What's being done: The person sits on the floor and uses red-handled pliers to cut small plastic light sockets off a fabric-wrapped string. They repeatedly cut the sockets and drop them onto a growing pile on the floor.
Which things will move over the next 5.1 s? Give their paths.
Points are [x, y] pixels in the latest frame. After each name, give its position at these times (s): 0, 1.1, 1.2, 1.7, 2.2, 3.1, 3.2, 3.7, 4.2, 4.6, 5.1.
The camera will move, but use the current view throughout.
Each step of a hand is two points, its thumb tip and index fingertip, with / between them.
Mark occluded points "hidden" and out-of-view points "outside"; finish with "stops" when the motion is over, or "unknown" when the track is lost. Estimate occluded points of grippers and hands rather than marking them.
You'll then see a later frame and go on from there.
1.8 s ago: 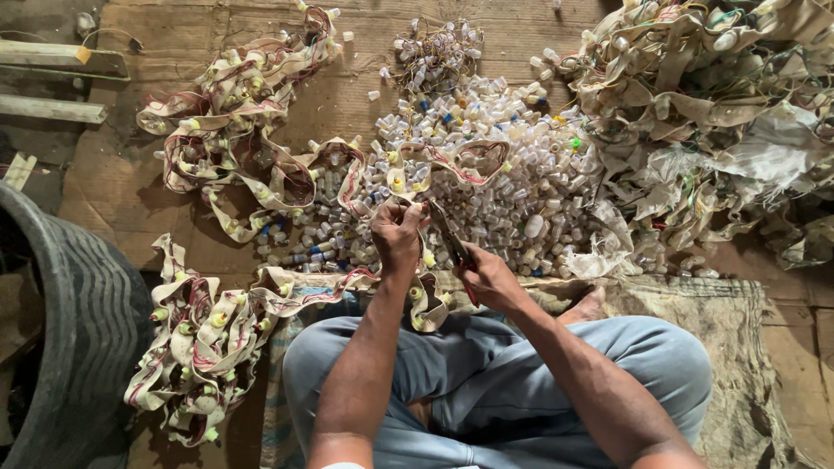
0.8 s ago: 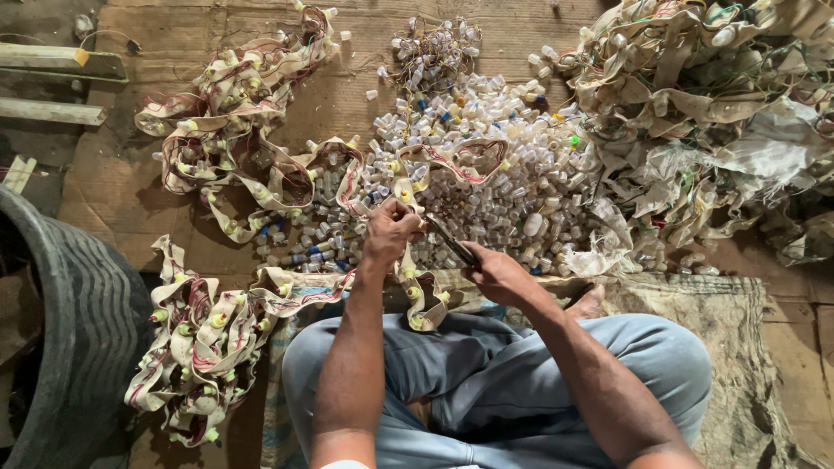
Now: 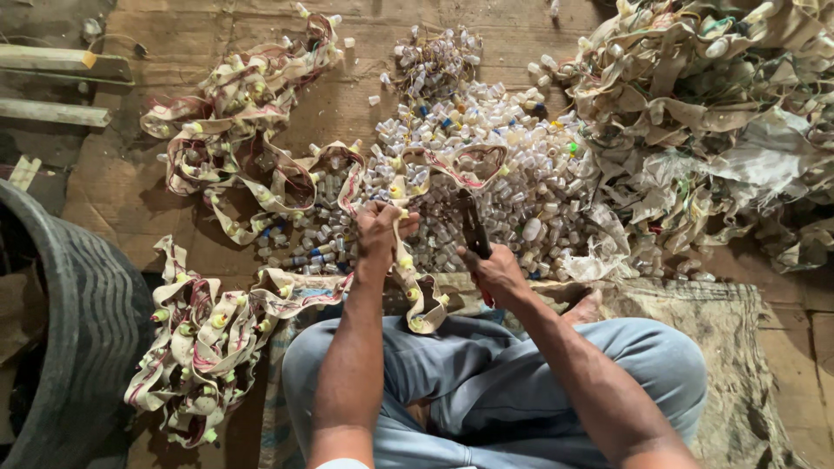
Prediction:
red-handled pliers: [477, 242] [480, 232] [472, 252] [455, 243] [448, 251] [453, 254] [453, 254] [457, 263] [454, 253] [451, 255] [485, 226]
fabric-wrapped light string: [397, 219] [401, 217] [404, 215] [407, 201] [408, 201] [416, 201] [416, 200] [420, 202] [420, 201] [409, 203] [438, 211]
left hand: [395, 208]/[393, 206] [396, 201]/[406, 193] [401, 207]/[409, 194] [410, 210]/[408, 202] [411, 208]/[400, 201] [424, 218]/[415, 210] [426, 217]/[417, 209] [428, 220]/[421, 210] [429, 217]/[421, 208] [415, 212]/[410, 211] [441, 241]/[443, 239]
right hand: [461, 251]/[470, 265] [472, 260]/[456, 238] [465, 267]/[454, 254] [474, 270]/[467, 230] [461, 282]/[451, 245] [464, 278]/[458, 243] [463, 277]/[458, 241] [454, 280]/[454, 276] [440, 265]/[451, 273] [445, 262]/[453, 275] [475, 233]/[474, 228]

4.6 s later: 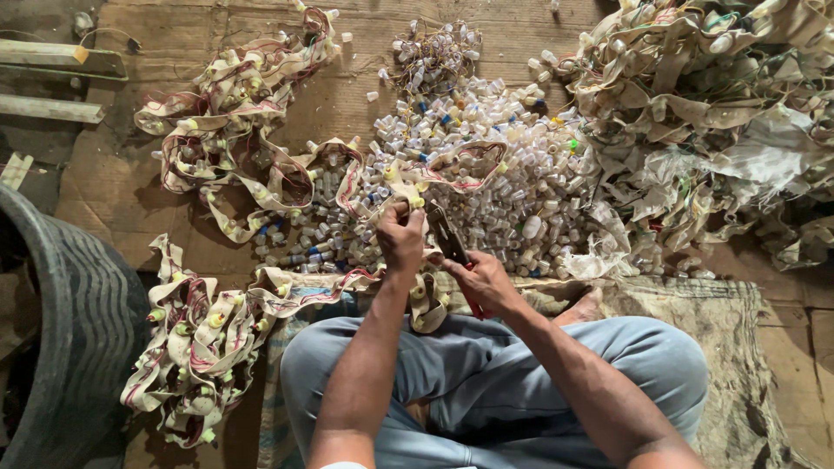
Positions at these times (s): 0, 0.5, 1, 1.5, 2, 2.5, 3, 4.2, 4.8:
red-handled pliers: [455, 254] [489, 226] [509, 216] [502, 217] [475, 242] [463, 262] [456, 239] [451, 245] [456, 239]
fabric-wrapped light string: [412, 201] [442, 210] [458, 221] [451, 220] [413, 212] [407, 206] [400, 204] [411, 205] [405, 220]
left hand: [418, 210]/[413, 209] [445, 240]/[447, 238] [463, 259]/[466, 242] [463, 234]/[463, 226] [419, 207]/[418, 205] [416, 205]/[413, 202] [412, 204]/[406, 197] [425, 209]/[416, 197] [389, 200]/[410, 203]
right hand: [448, 262]/[456, 274] [479, 233]/[478, 227] [485, 228]/[492, 217] [478, 230]/[487, 218] [471, 235]/[467, 246] [456, 257]/[454, 276] [455, 270]/[452, 263] [438, 268]/[451, 276] [451, 259]/[453, 262]

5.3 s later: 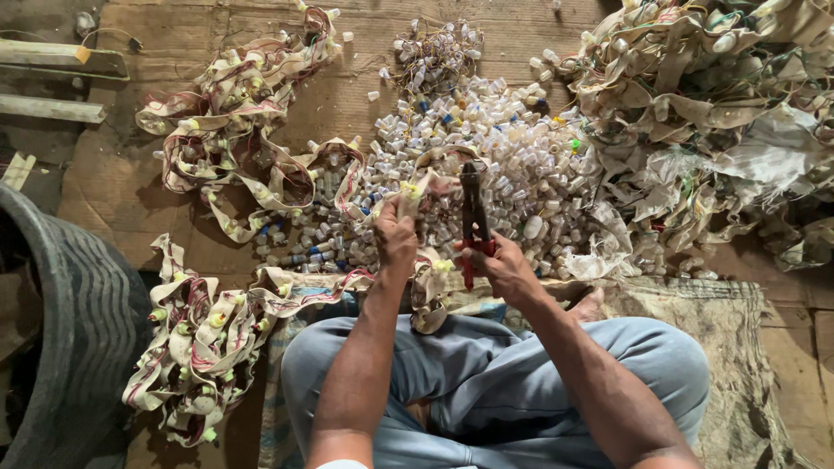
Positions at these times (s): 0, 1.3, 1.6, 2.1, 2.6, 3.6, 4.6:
red-handled pliers: [476, 228] [443, 264] [443, 265] [445, 265] [445, 262] [472, 247] [483, 195]
fabric-wrapped light string: [408, 206] [417, 199] [417, 200] [419, 200] [419, 200] [401, 229] [454, 215]
left hand: [412, 206]/[416, 201] [412, 203]/[415, 193] [414, 204]/[420, 192] [417, 209]/[424, 196] [421, 211]/[428, 199] [399, 198]/[400, 197] [442, 247]/[438, 245]
right hand: [466, 248]/[463, 241] [450, 290]/[433, 277] [451, 292]/[435, 275] [451, 289]/[432, 275] [447, 285]/[430, 276] [464, 254]/[471, 269] [471, 215]/[467, 196]

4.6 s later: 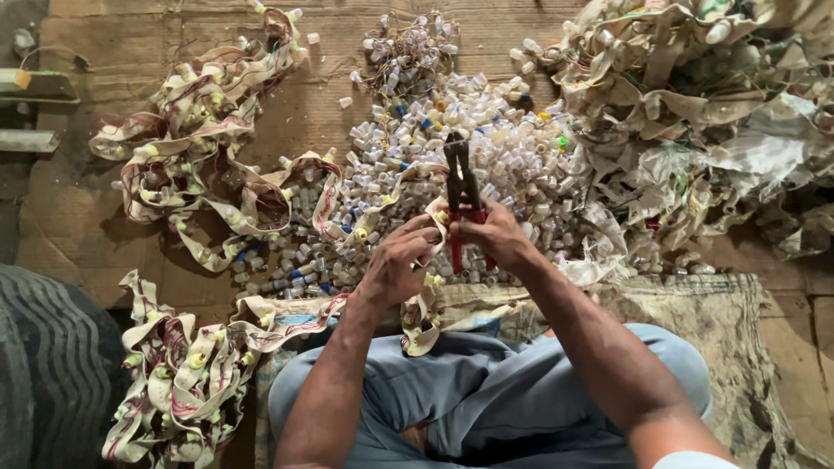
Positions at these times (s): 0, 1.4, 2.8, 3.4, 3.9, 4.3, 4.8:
red-handled pliers: [464, 202] [442, 246] [440, 238] [448, 250] [460, 228] [471, 215] [454, 241]
fabric-wrapped light string: [435, 224] [392, 210] [397, 204] [380, 206] [398, 205] [429, 213] [403, 229]
left hand: [425, 258]/[421, 258] [392, 203]/[393, 194] [399, 211]/[401, 201] [383, 212]/[387, 220] [397, 222]/[397, 230] [445, 251]/[438, 257] [396, 211]/[399, 205]
right hand: [453, 225]/[448, 203] [446, 275]/[437, 236] [437, 256]/[444, 270] [439, 257]/[439, 264] [444, 245]/[448, 236] [449, 227]/[454, 216] [434, 262]/[439, 243]

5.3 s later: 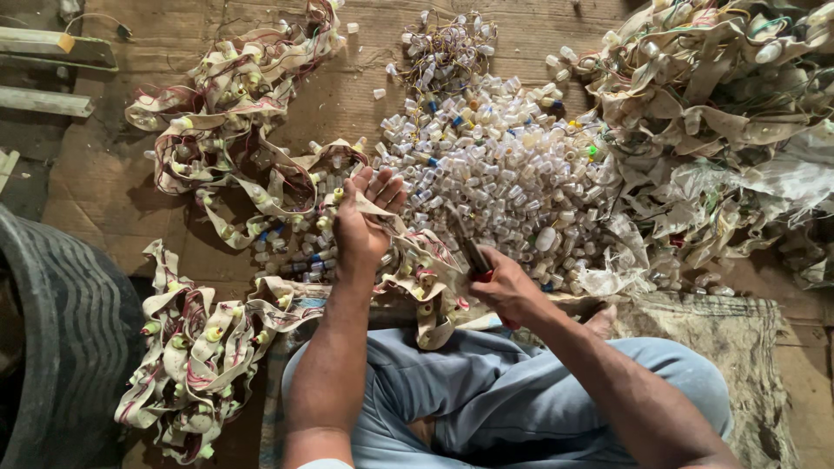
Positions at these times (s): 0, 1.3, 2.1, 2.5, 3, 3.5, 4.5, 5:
red-handled pliers: [474, 258] [418, 312] [493, 247] [482, 231] [464, 248] [442, 281] [511, 260] [487, 309]
fabric-wrapped light string: [383, 219] [390, 225] [425, 208] [443, 228] [403, 229] [321, 232] [397, 200] [430, 215]
left hand: [345, 182]/[370, 169] [368, 192]/[374, 181] [434, 222]/[441, 223] [464, 261]/[459, 259] [372, 187]/[392, 173] [267, 180]/[287, 161] [388, 200]/[398, 199] [441, 223]/[442, 235]
right hand: [465, 285]/[463, 252] [431, 321]/[417, 299] [489, 247]/[483, 248] [477, 234]/[472, 238] [463, 247]/[451, 244] [446, 291]/[434, 272] [510, 272]/[508, 280] [480, 246]/[480, 240]

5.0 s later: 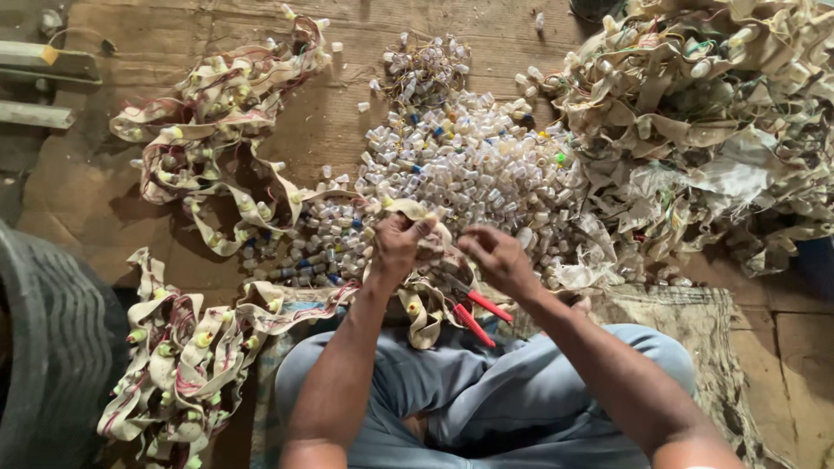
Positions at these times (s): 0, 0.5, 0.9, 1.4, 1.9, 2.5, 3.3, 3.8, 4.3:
fabric-wrapped light string: [417, 216] [432, 225] [433, 227] [436, 236] [433, 227] [432, 230] [432, 232] [434, 227] [426, 233]
left hand: [428, 224]/[428, 236] [443, 222]/[437, 245] [441, 225]/[435, 249] [463, 262]/[458, 264] [434, 223]/[427, 253] [433, 221]/[432, 246] [430, 223]/[418, 249] [437, 222]/[439, 248] [407, 208]/[402, 229]
right hand: [465, 244]/[464, 240] [458, 230]/[454, 224] [463, 227]/[456, 227] [471, 216]/[468, 201] [458, 229]/[454, 231] [454, 231]/[455, 220] [459, 233]/[457, 221] [455, 230]/[448, 224] [462, 231]/[465, 216]

